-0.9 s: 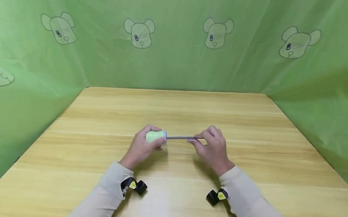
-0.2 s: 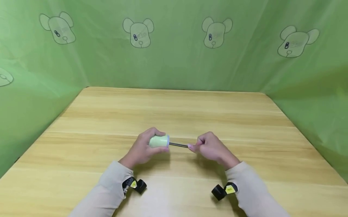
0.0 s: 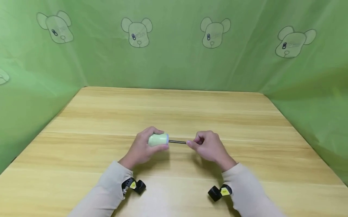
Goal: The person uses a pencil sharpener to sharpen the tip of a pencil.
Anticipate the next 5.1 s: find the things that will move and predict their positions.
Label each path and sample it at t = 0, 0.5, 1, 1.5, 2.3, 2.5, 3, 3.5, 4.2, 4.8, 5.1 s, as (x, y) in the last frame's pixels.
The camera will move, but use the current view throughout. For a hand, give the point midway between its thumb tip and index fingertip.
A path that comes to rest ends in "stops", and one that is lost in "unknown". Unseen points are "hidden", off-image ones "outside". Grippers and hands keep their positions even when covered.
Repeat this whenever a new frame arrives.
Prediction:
light green pencil sharpener: (159, 140) (153, 135) (152, 136) (157, 138) (154, 136) (154, 136) (154, 136) (155, 137) (154, 136) (154, 138) (157, 139)
dark pencil: (186, 142) (183, 136) (182, 138) (186, 139) (184, 138) (183, 139) (184, 136) (184, 140) (184, 137) (184, 139) (185, 142)
right hand: (199, 144) (197, 136) (196, 140) (197, 140) (195, 140) (195, 141) (195, 138) (195, 142) (197, 136) (197, 143) (198, 145)

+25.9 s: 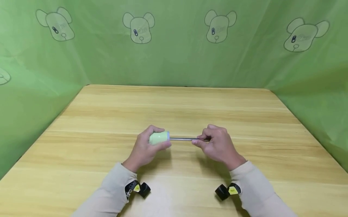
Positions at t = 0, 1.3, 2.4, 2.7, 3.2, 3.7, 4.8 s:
dark pencil: (190, 139) (189, 142) (189, 141) (191, 138) (189, 137) (190, 143) (190, 147)

